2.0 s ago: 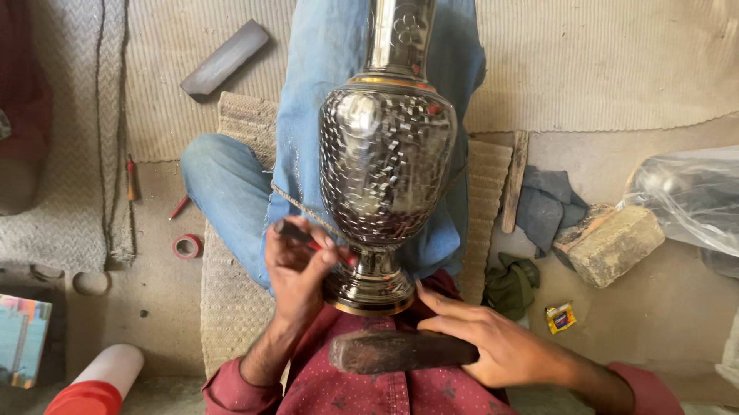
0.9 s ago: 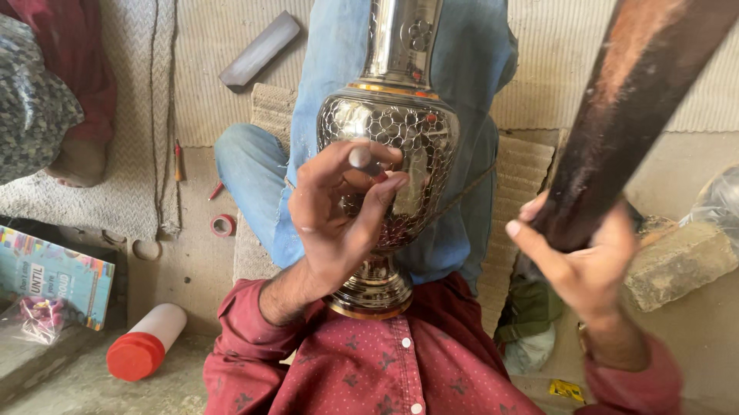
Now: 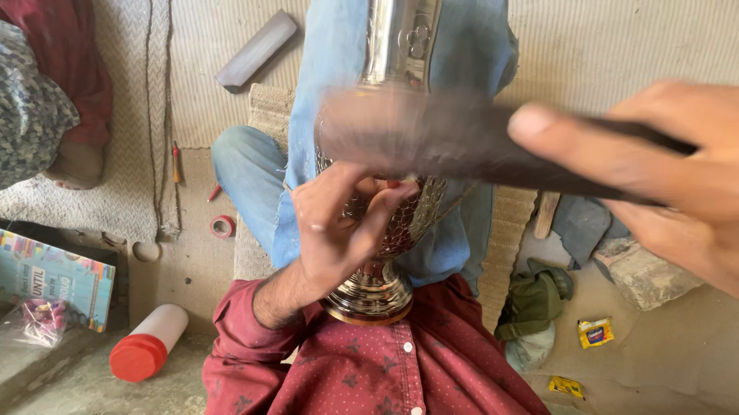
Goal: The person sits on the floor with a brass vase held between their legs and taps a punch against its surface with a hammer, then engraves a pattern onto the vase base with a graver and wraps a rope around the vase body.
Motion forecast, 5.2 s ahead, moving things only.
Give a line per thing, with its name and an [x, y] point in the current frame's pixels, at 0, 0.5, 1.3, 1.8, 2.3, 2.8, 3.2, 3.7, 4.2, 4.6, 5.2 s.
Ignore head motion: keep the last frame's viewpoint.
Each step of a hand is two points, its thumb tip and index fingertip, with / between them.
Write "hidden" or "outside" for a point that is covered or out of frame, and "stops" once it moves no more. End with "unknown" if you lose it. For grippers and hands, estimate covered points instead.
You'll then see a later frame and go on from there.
metal punch with red band: [390, 180] [401, 184] [467, 208] [461, 248] [466, 208] [413, 174] [409, 158] [470, 205] [471, 194] [470, 231] [463, 178]
dark wooden mallet stick: [502, 144] [525, 158] [565, 213] [534, 285] [615, 225] [561, 143] [690, 162] [648, 200] [568, 218] [628, 313] [657, 175]
left hand: [401, 189]/[393, 159] [412, 192]/[419, 156] [439, 222]/[508, 194] [430, 251]/[501, 253] [418, 214]/[486, 185] [410, 185]/[418, 150] [410, 178]/[412, 132] [435, 212]/[492, 174] [441, 211]/[509, 179] [438, 242]/[517, 231] [422, 196]/[473, 154]
right hand: [608, 195]/[570, 121] [594, 208]/[570, 169] [523, 249]/[571, 216] [526, 272]/[562, 273] [562, 245]/[636, 224] [602, 198]/[609, 121] [609, 173]/[637, 146] [560, 233]/[617, 196] [538, 252]/[601, 224] [543, 268]/[626, 280] [569, 225]/[651, 179]

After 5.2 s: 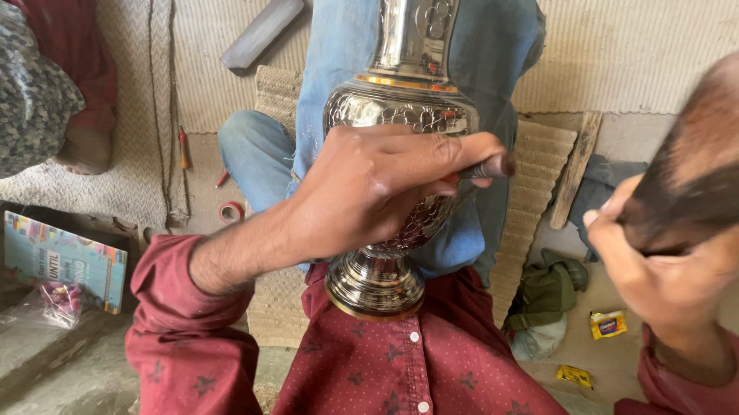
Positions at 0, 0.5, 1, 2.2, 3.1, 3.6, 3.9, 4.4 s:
metal punch with red band: [480, 169] [384, 143] [425, 151] [478, 168] [490, 210] [483, 209] [466, 152] [365, 144]
dark wooden mallet stick: [693, 167] [610, 82] [551, 110] [566, 164] [563, 245] [546, 241] [562, 186] [577, 93]
left hand: [436, 187]/[492, 144] [406, 166]/[375, 129] [425, 170]/[428, 132] [443, 188]/[498, 141] [449, 220]/[536, 211] [448, 220]/[527, 210] [445, 169]/[491, 132] [393, 163]/[351, 125]
right hand: [589, 218]/[687, 173] [635, 162]/[645, 131] [651, 169]/[597, 100] [596, 214]/[643, 152] [512, 252]/[576, 241] [529, 245]/[574, 240] [540, 225]/[592, 196] [625, 173]/[665, 99]

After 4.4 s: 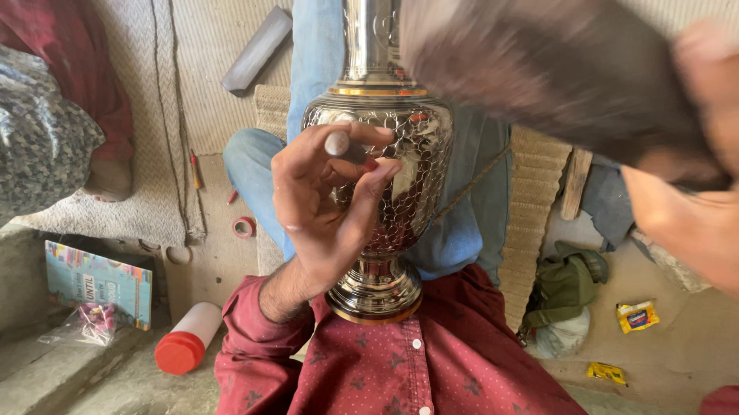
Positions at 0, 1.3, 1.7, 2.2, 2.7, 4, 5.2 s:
metal punch with red band: [350, 152] [361, 154] [385, 143] [453, 168] [471, 212] [462, 168] [468, 245]
dark wooden mallet stick: [560, 81] [523, 78] [538, 92] [544, 162] [605, 244] [633, 254] [565, 289]
left hand: [382, 168]/[332, 135] [381, 162]/[364, 143] [394, 162]/[383, 130] [421, 183]/[481, 138] [433, 227]/[509, 204] [441, 197]/[492, 137] [438, 248]/[513, 253]
right hand: [623, 157]/[645, 79] [630, 155]/[591, 69] [623, 164]/[607, 67] [577, 211]/[614, 162] [513, 241]/[566, 227] [505, 271]/[574, 242] [534, 271]/[572, 298]

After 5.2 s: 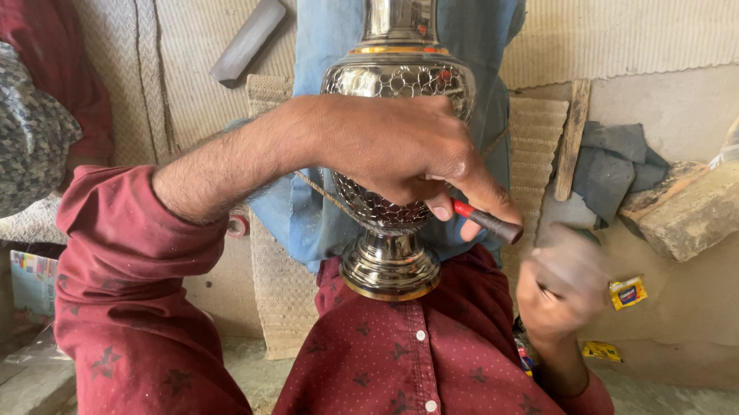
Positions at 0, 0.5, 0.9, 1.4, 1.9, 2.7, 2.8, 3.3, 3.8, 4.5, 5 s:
metal punch with red band: [483, 219] [484, 218] [490, 193] [414, 156] [396, 169] [467, 105] [479, 112] [471, 109] [424, 106] [454, 116] [446, 133]
dark wooden mallet stick: [568, 265] [642, 318] [653, 231] [543, 123] [479, 111] [599, 120] [625, 120] [712, 77] [572, 51] [690, 60] [565, 94]
left hand: [452, 225]/[530, 223] [449, 224]/[533, 228] [451, 199]/[529, 181] [423, 160]/[432, 111] [405, 171]/[387, 147] [449, 139]/[471, 68] [457, 143]/[499, 67] [445, 138]/[472, 77] [424, 132]/[417, 73] [430, 148]/[446, 91] [431, 153]/[448, 95]
right hand: [534, 252]/[578, 271] [552, 254]/[600, 265] [560, 241]/[650, 240] [621, 170]/[644, 103] [618, 126]/[519, 49] [602, 170]/[663, 96] [606, 181]/[661, 136] [644, 148]/[662, 138] [657, 94]/[664, 76] [698, 116]/[671, 101] [661, 141]/[666, 128]

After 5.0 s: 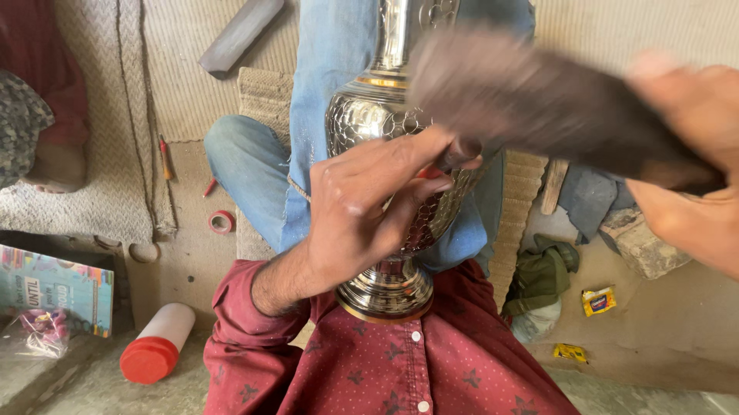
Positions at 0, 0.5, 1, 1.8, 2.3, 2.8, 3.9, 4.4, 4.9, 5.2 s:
metal punch with red band: [448, 160] [430, 170] [410, 181] [403, 143] [457, 146] [496, 188] [498, 192] [468, 148] [382, 143] [408, 150]
dark wooden mallet stick: [560, 113] [696, 92] [524, 118] [517, 80] [566, 129] [641, 188] [619, 228] [673, 133] [569, 60] [514, 104]
left hand: [430, 175]/[454, 126] [427, 183]/[437, 153] [412, 191]/[409, 173] [411, 159]/[396, 123] [445, 164]/[477, 112] [449, 197]/[540, 167] [458, 199]/[545, 184] [432, 151]/[478, 121] [411, 154]/[380, 120] [410, 158]/[398, 126]
right hand: [646, 168]/[652, 157] [634, 170]/[650, 168] [643, 176]/[612, 106] [661, 153]/[620, 60] [623, 180]/[643, 96] [570, 224]/[665, 189] [572, 229]/[660, 264] [604, 199]/[643, 132] [625, 154]/[618, 68] [625, 166]/[632, 82]

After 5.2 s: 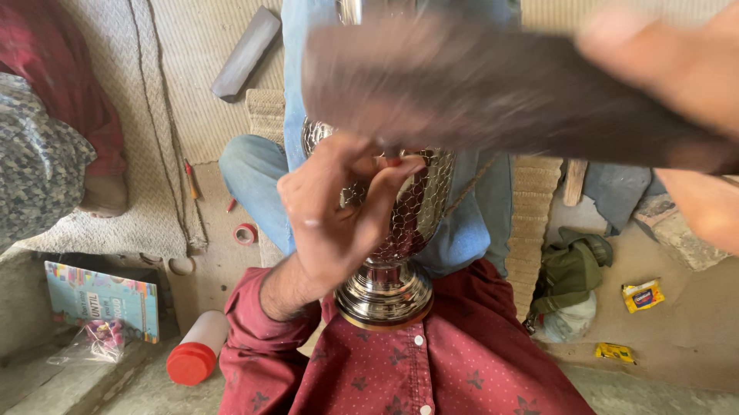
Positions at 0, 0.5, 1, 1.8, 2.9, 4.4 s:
metal punch with red band: [391, 157] [465, 150] [486, 192] [488, 206] [429, 138] [475, 160]
dark wooden mallet stick: [514, 95] [586, 124] [644, 219] [626, 277] [690, 134] [563, 152]
left hand: [397, 164]/[376, 135] [433, 170]/[478, 128] [451, 210]/[538, 183] [450, 222]/[534, 220] [400, 157]/[428, 119] [444, 175]/[501, 130]
right hand: [643, 150]/[641, 58] [623, 196]/[663, 127] [561, 231]/[677, 211] [551, 245]/[676, 268] [607, 157]/[631, 129] [580, 200]/[629, 151]

